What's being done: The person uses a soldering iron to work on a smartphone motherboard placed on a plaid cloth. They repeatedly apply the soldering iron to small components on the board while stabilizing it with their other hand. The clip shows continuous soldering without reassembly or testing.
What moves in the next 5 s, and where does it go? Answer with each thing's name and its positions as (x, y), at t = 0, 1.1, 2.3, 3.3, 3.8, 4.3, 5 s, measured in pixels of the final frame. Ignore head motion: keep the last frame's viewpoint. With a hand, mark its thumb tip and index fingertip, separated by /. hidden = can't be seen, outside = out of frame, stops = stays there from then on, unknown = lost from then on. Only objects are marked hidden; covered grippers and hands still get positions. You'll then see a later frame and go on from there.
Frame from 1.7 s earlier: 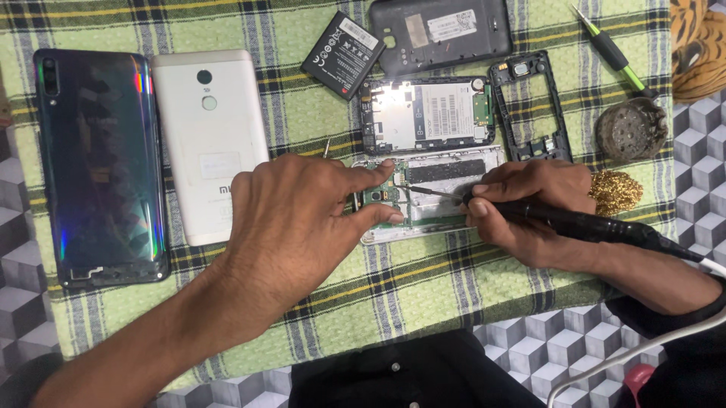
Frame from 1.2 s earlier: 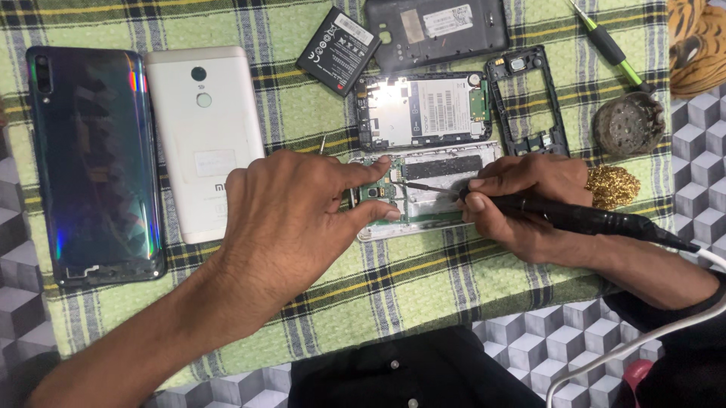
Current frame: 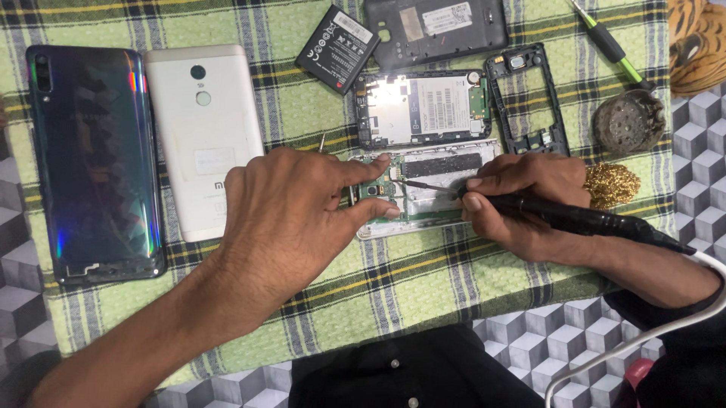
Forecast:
right hand: (468, 199)/(489, 182) (474, 190)/(494, 181) (473, 193)/(494, 184) (474, 195)/(497, 184) (475, 193)/(496, 180) (477, 191)/(498, 182) (482, 187)/(500, 180)

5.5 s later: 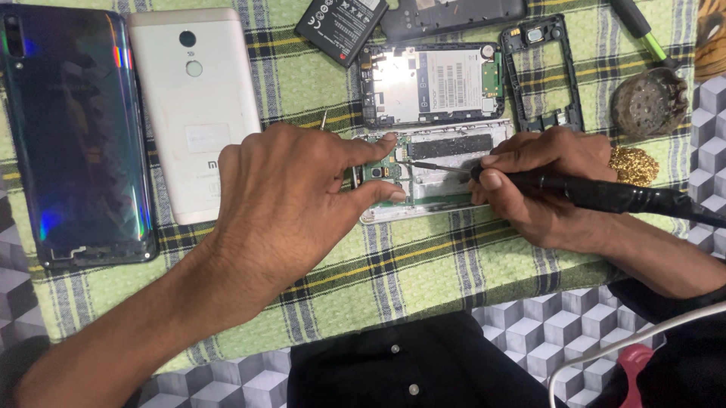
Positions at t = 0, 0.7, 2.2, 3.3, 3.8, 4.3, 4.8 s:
black soldering iron with white cord: (580, 192) (579, 195) (580, 197) (557, 196) (541, 189) (556, 192) (541, 205)
right hand: (492, 172)/(508, 163) (488, 176)/(508, 164) (486, 175)/(507, 163) (470, 184)/(489, 170) (462, 184)/(480, 163) (466, 183)/(488, 169) (458, 188)/(483, 179)

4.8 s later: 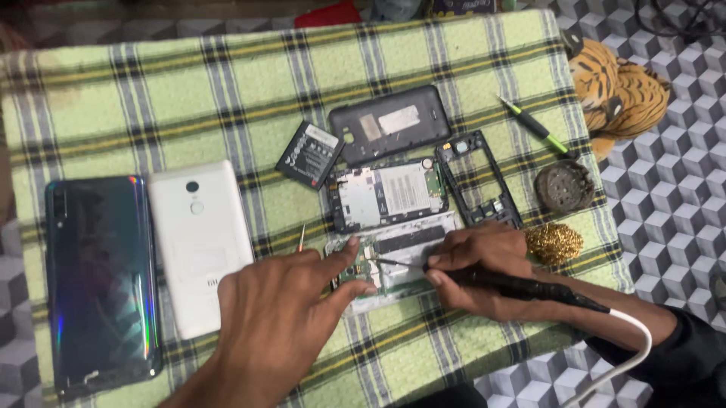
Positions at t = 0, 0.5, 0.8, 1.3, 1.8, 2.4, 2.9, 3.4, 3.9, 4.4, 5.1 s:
black soldering iron with white cord: (501, 282) (509, 269) (500, 237) (497, 219) (492, 230) (493, 215) (498, 207) (496, 200) (496, 201) (504, 210) (504, 206)
left hand: (370, 291)/(350, 249) (372, 295)/(355, 245) (371, 292)/(354, 242) (373, 287)/(353, 242) (370, 294)/(350, 248) (368, 292)/(352, 248) (371, 291)/(355, 243) (369, 288)/(350, 245) (363, 269)/(354, 254) (367, 272)/(356, 247) (366, 309)/(345, 243)
right hand: (429, 273)/(448, 264) (439, 268)/(451, 257) (438, 239)/(450, 241) (438, 227)/(446, 230) (433, 240)/(443, 243) (438, 228)/(446, 233) (441, 220)/(449, 224) (439, 216)/(447, 221) (439, 217)/(451, 222) (443, 225)/(453, 231) (442, 224)/(450, 228)

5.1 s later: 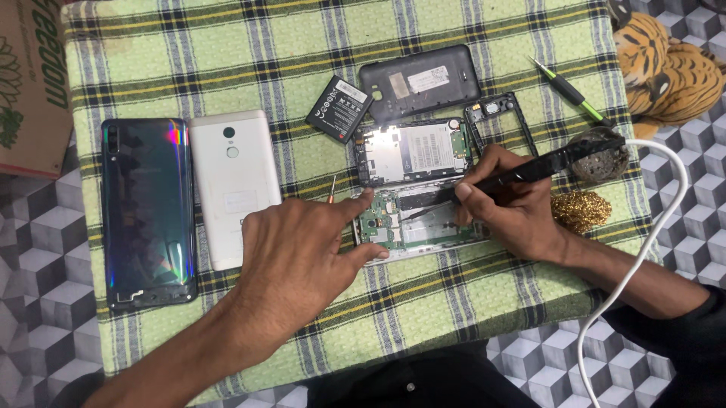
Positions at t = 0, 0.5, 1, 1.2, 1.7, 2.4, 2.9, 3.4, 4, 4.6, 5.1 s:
black soldering iron with white cord: (530, 171) (531, 183) (530, 194) (529, 199) (525, 192) (543, 224) (540, 241) (540, 245) (546, 233) (539, 214) (538, 208)
left hand: (384, 263)/(367, 201) (384, 264)/(365, 201) (387, 253)/(363, 201) (388, 250)/(370, 200) (389, 251)/(372, 201) (387, 235)/(372, 206) (386, 235)/(372, 209) (384, 234)/(372, 205) (383, 234)/(372, 208) (385, 239)/(371, 204) (387, 238)/(372, 204)
right hand: (464, 188)/(471, 193) (463, 194)/(470, 200) (461, 205)/(471, 207) (461, 204)/(472, 207) (460, 201)/(470, 205) (474, 227)/(490, 229) (466, 237)/(485, 234) (464, 238)/(484, 237) (472, 229)/(492, 229) (468, 215)/(489, 220) (465, 212)/(482, 217)

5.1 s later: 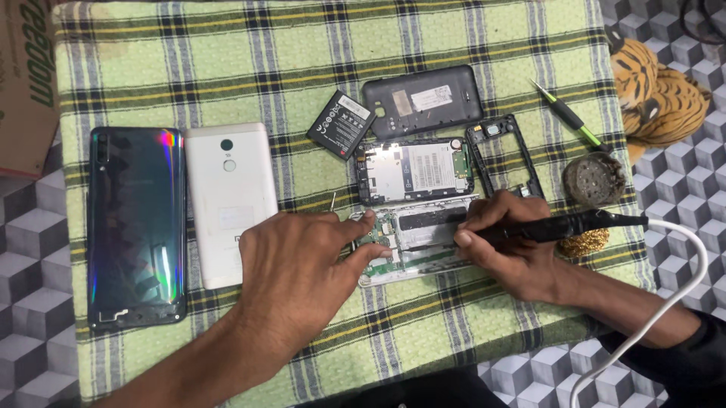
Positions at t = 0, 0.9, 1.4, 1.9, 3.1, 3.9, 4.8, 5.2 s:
black soldering iron with white cord: (535, 230) (538, 239) (539, 231) (541, 240) (533, 242) (526, 207) (503, 201) (502, 194)
right hand: (462, 231)/(479, 236) (466, 238)/(488, 244) (470, 227)/(485, 235) (469, 236)/(486, 245) (462, 239)/(482, 249) (459, 215)/(468, 220) (444, 215)/(455, 214) (446, 211)/(454, 211)

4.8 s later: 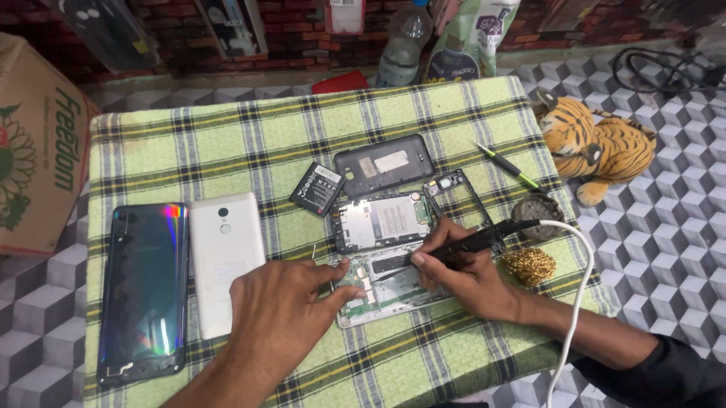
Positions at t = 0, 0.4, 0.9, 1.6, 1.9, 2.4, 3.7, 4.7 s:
black soldering iron with white cord: (471, 243) (470, 236) (481, 238) (479, 240) (467, 244) (472, 237) (477, 237) (460, 232)
left hand: (361, 301)/(342, 271) (364, 294)/(347, 263) (370, 296)/(356, 266) (365, 307)/(354, 258) (364, 310)/(351, 264) (352, 293)/(350, 276) (346, 296)/(347, 275) (345, 299)/(342, 275)
right hand: (421, 260)/(430, 258) (423, 256)/(430, 255) (436, 258)/(440, 256) (430, 257)/(436, 253) (419, 261)/(429, 259) (424, 255)/(428, 256) (430, 249)/(436, 256) (414, 252)/(418, 254)

